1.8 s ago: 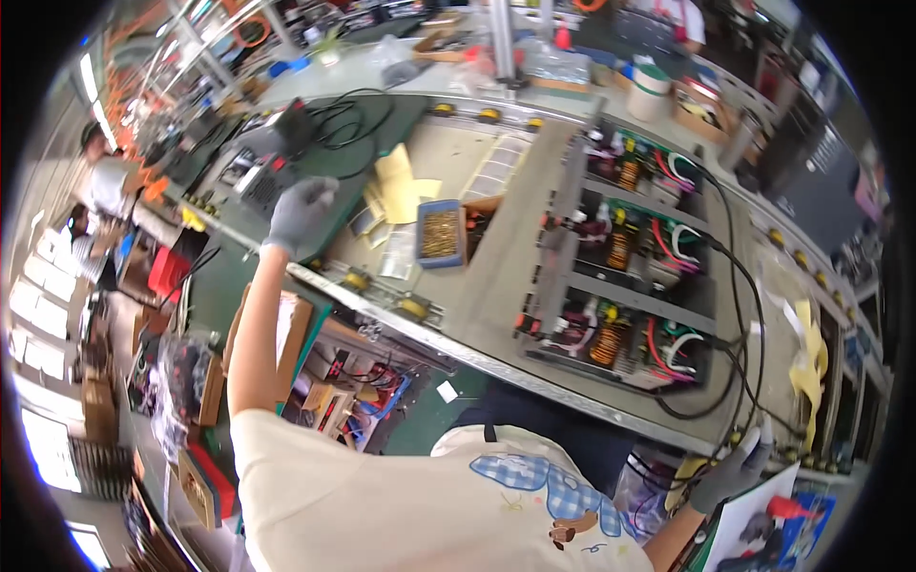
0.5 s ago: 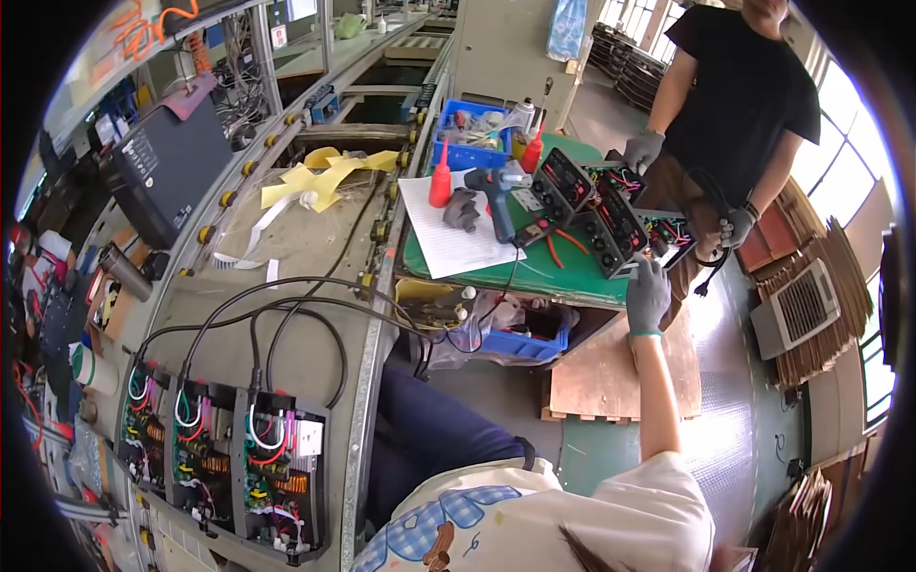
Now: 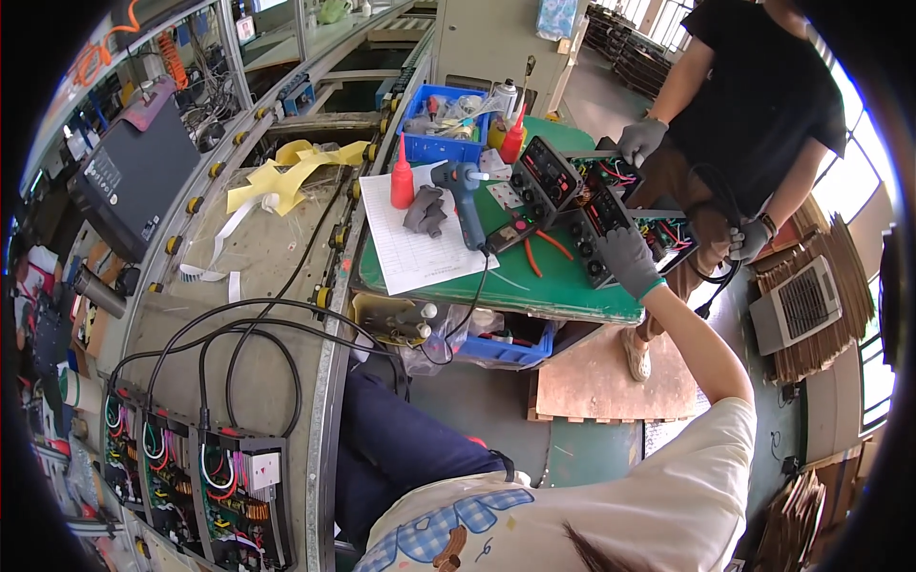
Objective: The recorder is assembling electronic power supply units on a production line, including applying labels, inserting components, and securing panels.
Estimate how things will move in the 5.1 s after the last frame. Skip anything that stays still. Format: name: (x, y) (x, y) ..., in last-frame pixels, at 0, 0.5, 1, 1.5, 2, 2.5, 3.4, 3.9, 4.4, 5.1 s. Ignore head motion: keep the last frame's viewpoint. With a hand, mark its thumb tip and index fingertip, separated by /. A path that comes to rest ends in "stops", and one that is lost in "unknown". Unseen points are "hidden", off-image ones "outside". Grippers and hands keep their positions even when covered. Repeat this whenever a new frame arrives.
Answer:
black knob with orange cap: hidden (249, 518) (509, 266) (521, 224) (534, 205) (544, 191) (545, 189) (548, 191) stops
left hand: outside (226, 509)/(225, 489) (492, 267)/(499, 250) (509, 223)/(520, 221) (517, 206)/(519, 202) (538, 192)/(543, 187) (543, 190)/(549, 186) (547, 192)/(547, 185) (546, 194)/(544, 188) (548, 198)/(547, 193)
right hand: (610, 251)/(608, 248) (559, 200)/(554, 197) (544, 197)/(541, 196) (547, 200)/(547, 198) (552, 192)/(553, 188) (630, 205)/(631, 200) (568, 182)/(574, 170) stops

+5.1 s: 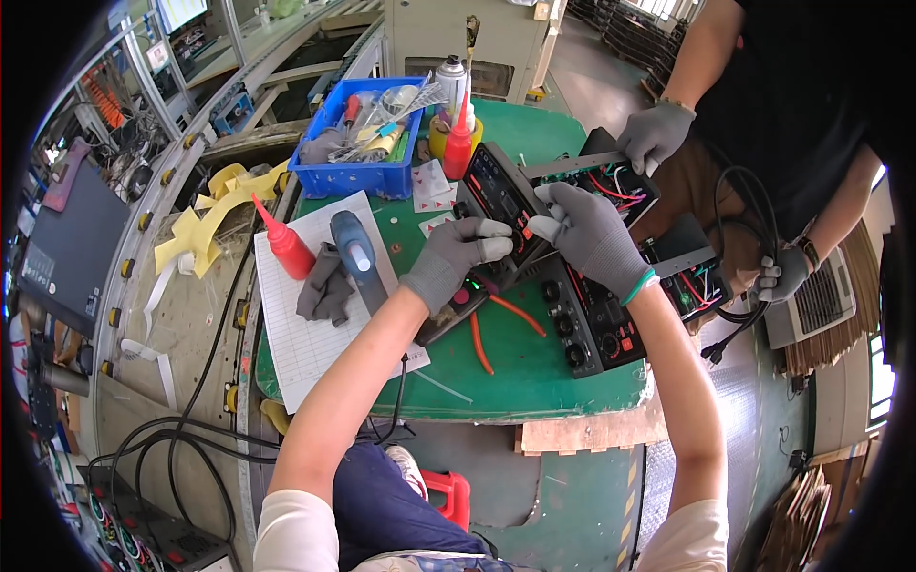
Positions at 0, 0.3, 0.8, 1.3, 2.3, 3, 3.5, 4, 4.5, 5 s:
black knob with orange cap: hidden hidden hidden hidden (574, 364) (599, 339) stops
left hand: (504, 247)/(506, 233) (502, 242)/(506, 229) (507, 243)/(503, 230) (507, 239)/(500, 228) (562, 354)/(579, 343) (593, 338)/(600, 326) (594, 335)/(598, 322) (587, 329)/(595, 318) (582, 335)/(590, 319) (581, 335)/(588, 320)
right hand: (533, 226)/(547, 193) (536, 226)/(550, 201) (536, 227)/(547, 194) (535, 220)/(546, 190) (631, 383)/(630, 362) (644, 297)/(642, 282) stops

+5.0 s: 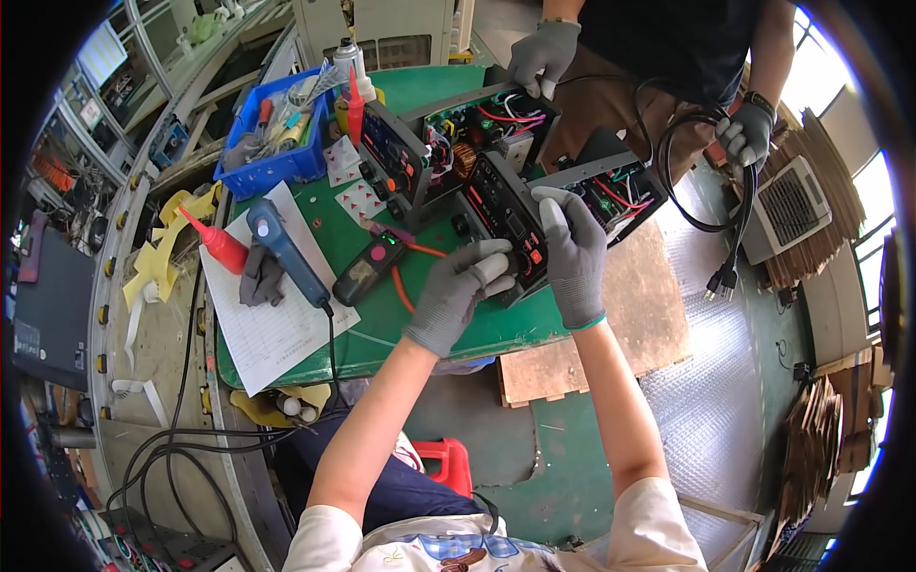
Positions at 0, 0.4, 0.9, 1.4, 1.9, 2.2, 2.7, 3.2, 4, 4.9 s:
red squeeze glue bottle: (223, 247) (223, 247) (223, 247) (223, 247) (223, 247) (223, 247) (223, 247) (223, 247) (287, 176) hidden
open black power supply unit: (119, 541) (119, 541) (119, 541) (119, 541) (119, 541) (119, 541) (119, 541) (119, 541) (150, 556) (141, 564)
left hand: (495, 261)/(504, 246) (500, 264)/(506, 251) (503, 262)/(510, 251) (512, 267)/(519, 254) (512, 268)/(517, 255) (514, 268)/(518, 257) (549, 263)/(536, 232) outside unknown
right hand: (550, 205)/(543, 198) (548, 204)/(541, 197) (548, 205)/(541, 198) (550, 205)/(540, 198) (553, 205)/(543, 199) (551, 204)/(541, 198) (568, 198)/(561, 175) (444, 268)/(441, 241) (272, 203)/(286, 179) unknown

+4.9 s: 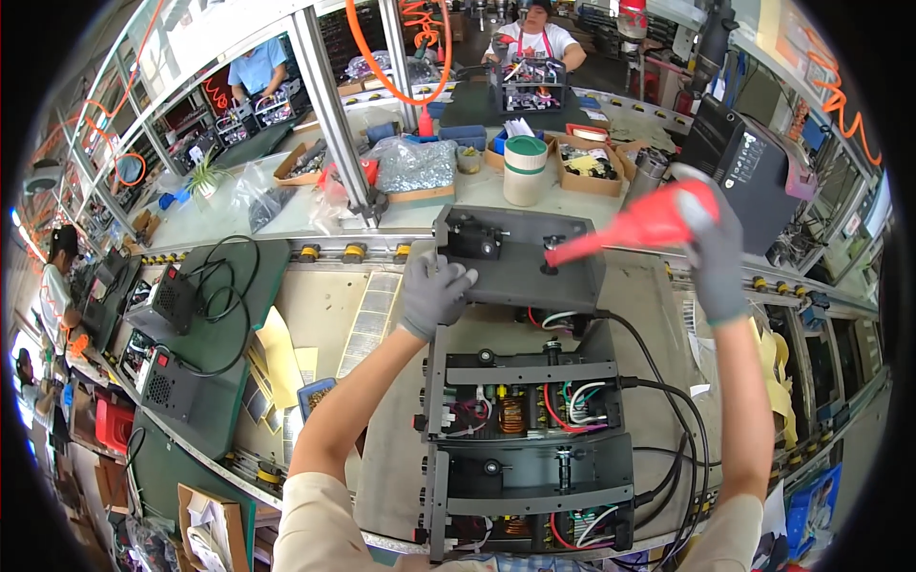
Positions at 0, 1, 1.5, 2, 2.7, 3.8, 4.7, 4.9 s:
red squeeze glue bottle: (655, 220) (467, 193) (609, 156) (609, 284) (585, 275) (445, 276) (531, 275) (511, 282)
open black power supply unit: (515, 267) (504, 276) (510, 279) (514, 298) (506, 311) (504, 319) (507, 286) (516, 292)
left hand: (460, 290)/(472, 277) (450, 314)/(467, 296) (462, 263)/(471, 255) (460, 272)/(466, 264) (447, 304)/(421, 253) (444, 333)/(435, 316) (443, 294)/(434, 296) (444, 290)/(436, 298)
right hand: (686, 208)/(678, 181) (456, 193)/(475, 164) (626, 152)/(619, 144) (601, 290)/(625, 248) (574, 275)/(589, 238) (436, 285)/(430, 250) (520, 274)/(532, 231) (501, 286)/(508, 249)

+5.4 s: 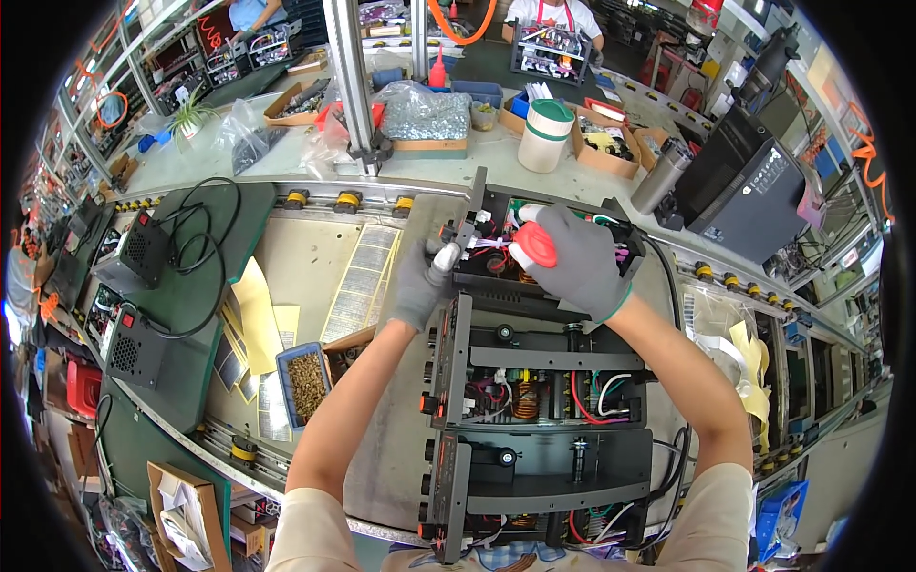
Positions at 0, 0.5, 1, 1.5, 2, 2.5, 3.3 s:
red squeeze glue bottle: (534, 246) (552, 261) (516, 248) (506, 249) (538, 259) (531, 253) (540, 235)
open black power supply unit: (544, 260) (545, 236) (544, 235) (549, 230) (544, 225) stops
left hand: (455, 247)/(439, 257) (461, 227)/(438, 241) (458, 224)/(440, 240) (460, 216)/(434, 229) (461, 211)/(440, 232) stops
right hand: (519, 251)/(530, 215) (547, 270)/(569, 222) (506, 259)/(521, 214) (518, 265)/(503, 229) (536, 277)/(553, 237) (527, 268)/(544, 230) (535, 249)/(557, 210)

